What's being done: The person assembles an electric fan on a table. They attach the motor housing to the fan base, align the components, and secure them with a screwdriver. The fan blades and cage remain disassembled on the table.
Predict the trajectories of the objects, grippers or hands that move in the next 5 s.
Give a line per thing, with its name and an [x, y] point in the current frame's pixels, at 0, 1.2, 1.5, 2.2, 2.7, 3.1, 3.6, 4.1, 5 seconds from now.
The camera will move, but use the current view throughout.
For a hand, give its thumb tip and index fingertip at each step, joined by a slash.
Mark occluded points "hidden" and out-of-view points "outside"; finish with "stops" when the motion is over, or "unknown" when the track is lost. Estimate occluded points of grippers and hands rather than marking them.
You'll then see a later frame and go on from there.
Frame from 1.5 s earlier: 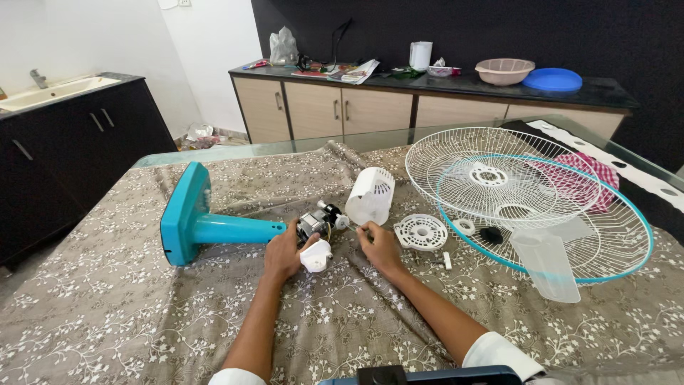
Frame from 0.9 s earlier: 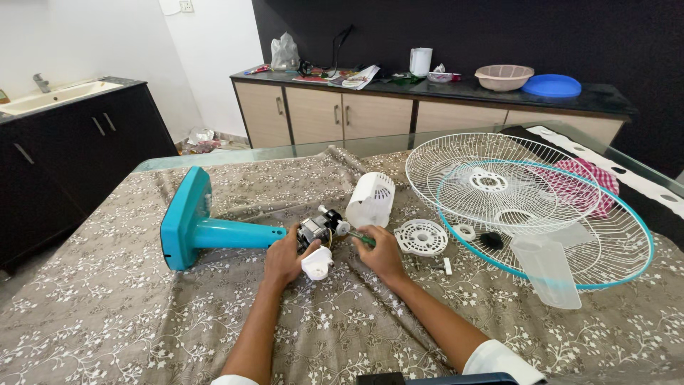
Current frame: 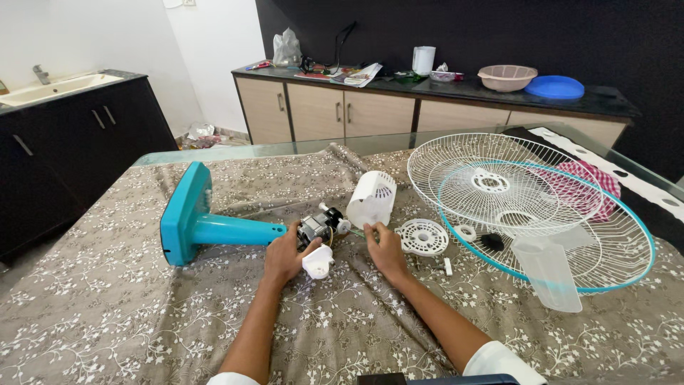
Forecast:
right hand: [364, 227]/[367, 235] [353, 240]/[356, 238] [364, 235]/[363, 237] [361, 235]/[364, 236] [360, 233]/[363, 234] [360, 236]/[362, 234] stops

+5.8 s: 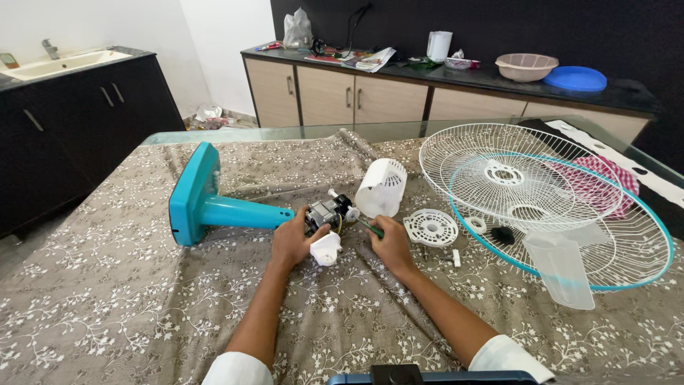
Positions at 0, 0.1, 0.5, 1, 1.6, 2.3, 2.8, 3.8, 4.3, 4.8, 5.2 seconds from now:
left hand: [329, 228]/[304, 207] [330, 228]/[303, 208] [329, 228]/[303, 208] [328, 227]/[303, 208] [329, 229]/[304, 208] [330, 229]/[305, 208] [332, 234]/[310, 205] [329, 235]/[311, 199] [317, 234]/[305, 211] [270, 208]/[265, 213] [301, 223]/[296, 219]
right hand: [366, 230]/[369, 226] [366, 229]/[368, 227] [364, 226]/[372, 223] [365, 226]/[374, 224] [370, 216]/[379, 233] [367, 224]/[381, 234] [372, 224]/[381, 237] [373, 223]/[380, 240] [359, 236]/[365, 228] [355, 237]/[365, 227] [360, 232]/[368, 223]

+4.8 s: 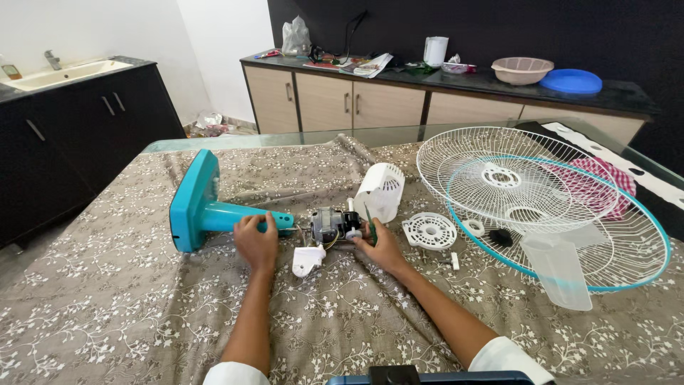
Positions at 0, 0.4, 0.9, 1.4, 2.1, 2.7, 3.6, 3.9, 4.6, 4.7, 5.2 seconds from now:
teal fan base: [211, 210] [211, 210] [209, 211] [209, 210] [197, 213] stops
green-handled screwdriver: [372, 227] [376, 226] [376, 226] [368, 259] [374, 263] stops
left hand: [269, 214]/[264, 219] [300, 228]/[295, 224] [309, 228]/[296, 230] [302, 222]/[292, 230] [304, 227]/[289, 243] [293, 225]/[281, 237] [305, 223]/[297, 224] stops
right hand: [354, 241]/[364, 232] [359, 237]/[367, 228] [358, 232]/[366, 234] [367, 254]/[381, 256] [362, 240]/[364, 227] [348, 248]/[360, 211] [362, 238]/[370, 214] [364, 234]/[371, 218] [351, 246]/[360, 222] stops

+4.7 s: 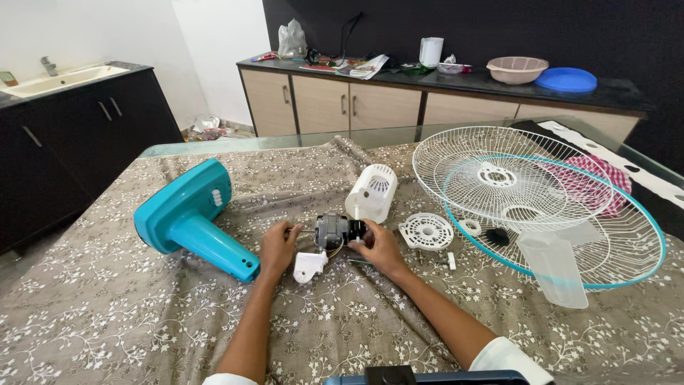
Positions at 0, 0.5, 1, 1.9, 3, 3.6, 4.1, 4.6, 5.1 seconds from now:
left hand: [301, 226]/[293, 231] [303, 223]/[296, 229] [301, 224]/[293, 230] [323, 232]/[294, 217] [325, 260]/[313, 217] stops
right hand: [349, 246]/[358, 221] [352, 244]/[362, 223] [354, 241]/[359, 219] [351, 245]/[358, 215] [353, 252]/[367, 198] [352, 251]/[364, 201] [351, 250]/[362, 200] [352, 251]/[364, 202] [347, 252]/[352, 211]

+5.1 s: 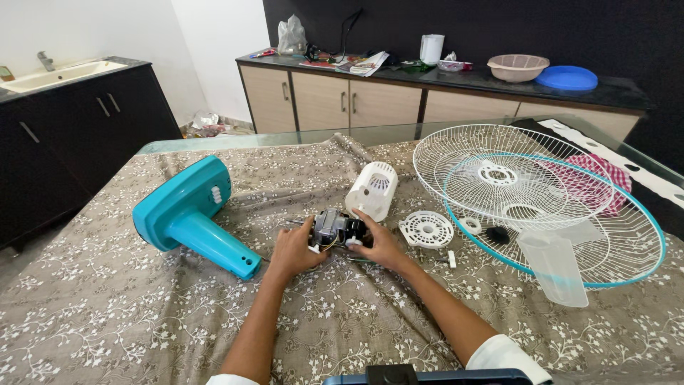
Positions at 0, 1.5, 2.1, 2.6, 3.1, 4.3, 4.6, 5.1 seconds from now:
white vented motor cover: [372, 190] [377, 192] [381, 181] [343, 183] [275, 192] [284, 197] [270, 197] [272, 200]
left hand: [325, 256]/[313, 214] [325, 251]/[311, 212] [338, 252]/[309, 214] [324, 220]/[306, 201] [263, 216]/[261, 214] [270, 222]/[273, 222] stops
right hand: [347, 250]/[352, 208] [382, 207]/[394, 200] [396, 195]/[399, 184] [358, 209]/[363, 198] [341, 251]/[355, 200] [345, 237]/[351, 226] [348, 239]/[351, 221] [359, 221]/[369, 221]

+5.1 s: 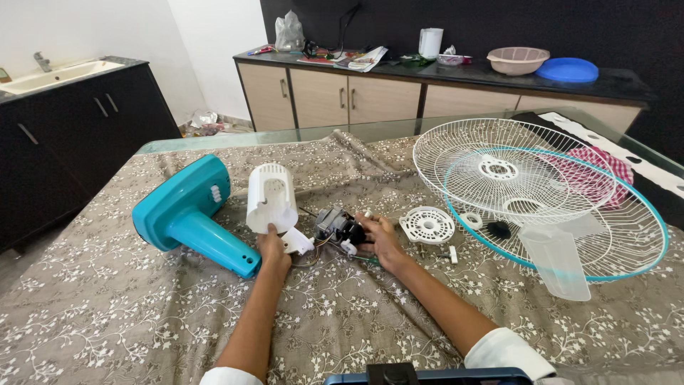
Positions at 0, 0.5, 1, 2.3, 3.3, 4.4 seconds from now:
white vented motor cover: [271, 198] [269, 194] [266, 193] [266, 194] [277, 196] [301, 195]
left hand: [270, 223]/[270, 219] [271, 221]/[271, 216] [271, 221]/[273, 216] [271, 221]/[272, 217] [268, 221]/[273, 218] [266, 216]/[269, 191]
right hand: [359, 217]/[369, 217] [354, 231]/[355, 220] [350, 231]/[351, 218] [351, 239]/[352, 210] stops

